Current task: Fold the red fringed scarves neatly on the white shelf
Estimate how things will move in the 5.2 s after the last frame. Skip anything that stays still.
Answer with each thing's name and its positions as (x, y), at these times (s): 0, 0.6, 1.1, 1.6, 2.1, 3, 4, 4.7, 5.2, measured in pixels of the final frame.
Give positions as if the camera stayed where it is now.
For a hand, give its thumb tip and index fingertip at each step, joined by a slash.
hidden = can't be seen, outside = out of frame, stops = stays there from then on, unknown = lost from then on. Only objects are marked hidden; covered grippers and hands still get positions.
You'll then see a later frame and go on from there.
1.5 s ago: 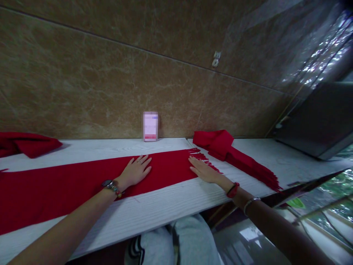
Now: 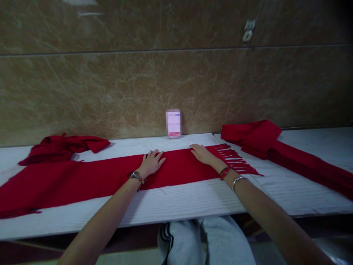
red fringed scarf: (131, 169) (137, 172) (139, 172) (138, 174) (137, 181) (141, 180) (143, 181) (142, 177) (143, 174)
left hand: (164, 159)/(162, 152) (140, 157)/(140, 155) (127, 159)/(126, 158) (111, 164)/(113, 163) (109, 190)/(113, 191) (124, 187)/(138, 181) (136, 189)/(153, 185) (156, 192)/(167, 188) (173, 180)/(182, 173)
right hand: (192, 151)/(189, 147) (196, 150)/(193, 149) (204, 148)/(202, 148) (219, 152)/(216, 154) (225, 170)/(219, 171) (224, 174)/(210, 169) (223, 177)/(206, 179) (225, 178)/(207, 180) (226, 181)/(214, 173)

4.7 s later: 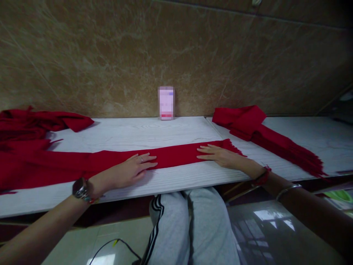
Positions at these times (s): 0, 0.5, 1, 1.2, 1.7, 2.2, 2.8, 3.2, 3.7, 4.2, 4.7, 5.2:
red fringed scarf: (132, 156) (133, 153) (140, 154) (143, 153) (146, 153) (143, 153) (141, 154) (141, 154) (136, 155) stops
left hand: (148, 169)/(159, 166) (164, 159)/(173, 153) (201, 153)/(206, 146) (199, 153)/(205, 146) (199, 153)/(205, 146) (199, 153)/(205, 147) (199, 153)/(203, 146) (197, 157)/(195, 144) (187, 158)/(186, 146) (184, 159)/(180, 143) stops
right hand: (213, 156)/(197, 158) (214, 159)/(203, 152) (221, 148)/(218, 152) (235, 150)/(231, 153) (225, 156)/(224, 161) (223, 144)/(220, 147) (215, 145)/(210, 146) (207, 154)/(200, 146) (194, 157)/(188, 143) (191, 155)/(186, 141) (209, 152)/(205, 141) (191, 156)/(187, 145)

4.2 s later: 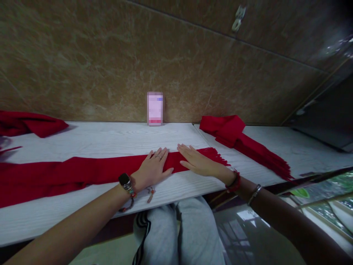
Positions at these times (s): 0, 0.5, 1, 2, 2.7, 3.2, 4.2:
red fringed scarf: (117, 166) (119, 167) (118, 166) (118, 164) (102, 164) (105, 154) (108, 153)
left hand: (172, 169)/(169, 152) (172, 169)/(167, 152) (172, 170)/(167, 152) (166, 168)/(174, 166) (131, 175)/(142, 165) (138, 163)/(148, 157) (134, 166)/(145, 159)
right hand: (180, 164)/(175, 150) (198, 160)/(193, 149) (180, 165)/(176, 153) (199, 166)/(185, 162) (173, 169)/(165, 157) (168, 162)/(158, 156) (164, 165)/(152, 163)

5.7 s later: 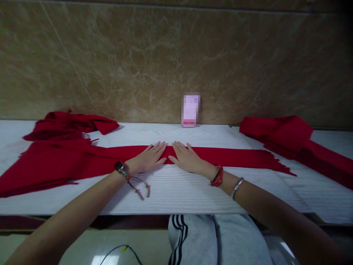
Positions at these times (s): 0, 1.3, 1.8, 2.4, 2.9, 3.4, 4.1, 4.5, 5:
red fringed scarf: (141, 152) (152, 153) (155, 152) (145, 152) (147, 152) (143, 152) (143, 158) (140, 158) (140, 160)
left hand: (166, 159)/(166, 146) (166, 160)/(166, 146) (166, 160)/(166, 146) (167, 161)/(167, 147) (167, 160)/(167, 147) (164, 159)/(164, 146) (122, 162)/(131, 153) (105, 154)/(113, 151) (96, 169)/(108, 165)
right hand: (169, 156)/(172, 144) (204, 157)/(200, 147) (247, 150)/(245, 143) (177, 158)/(176, 146) (233, 158)/(231, 148) (169, 157)/(167, 145) (177, 159)/(172, 148) (174, 162)/(167, 151) (175, 161)/(166, 157)

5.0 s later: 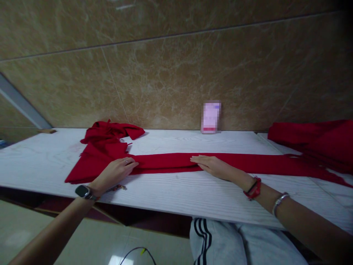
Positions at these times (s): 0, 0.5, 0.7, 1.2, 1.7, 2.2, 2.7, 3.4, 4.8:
left hand: (131, 168)/(138, 165) (132, 165)/(139, 162) (128, 165)/(139, 160) (122, 171)/(139, 163) (145, 167)/(155, 162) (157, 169)/(164, 166) (150, 176)/(167, 169) (173, 171)/(180, 164) (169, 174)/(180, 166)
right hand: (198, 165)/(189, 161) (203, 172)/(188, 164) (206, 169)/(189, 163) (204, 169)/(191, 167) (204, 171)/(191, 170) (204, 169)/(190, 167) (206, 170)/(190, 169) (208, 173)/(197, 163) (203, 172)/(194, 162)

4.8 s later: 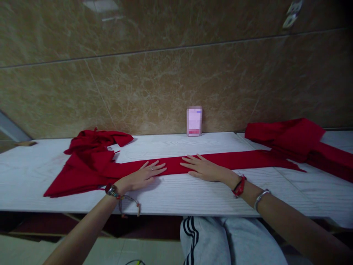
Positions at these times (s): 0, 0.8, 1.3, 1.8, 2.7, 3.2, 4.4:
red fringed scarf: (156, 166) (162, 163) (163, 163) (161, 163) (162, 167) stops
left hand: (156, 178)/(167, 170) (168, 168)/(170, 157) (167, 167)/(169, 157) (167, 168)/(169, 158) (149, 170)/(154, 160) (146, 170)/(150, 161) (168, 171)/(170, 161)
right hand: (188, 173)/(180, 164) (217, 163)/(213, 153) (234, 154)/(231, 145) (212, 162)/(207, 153) (200, 162)/(195, 154) (251, 152)/(247, 146) (224, 166)/(217, 156)

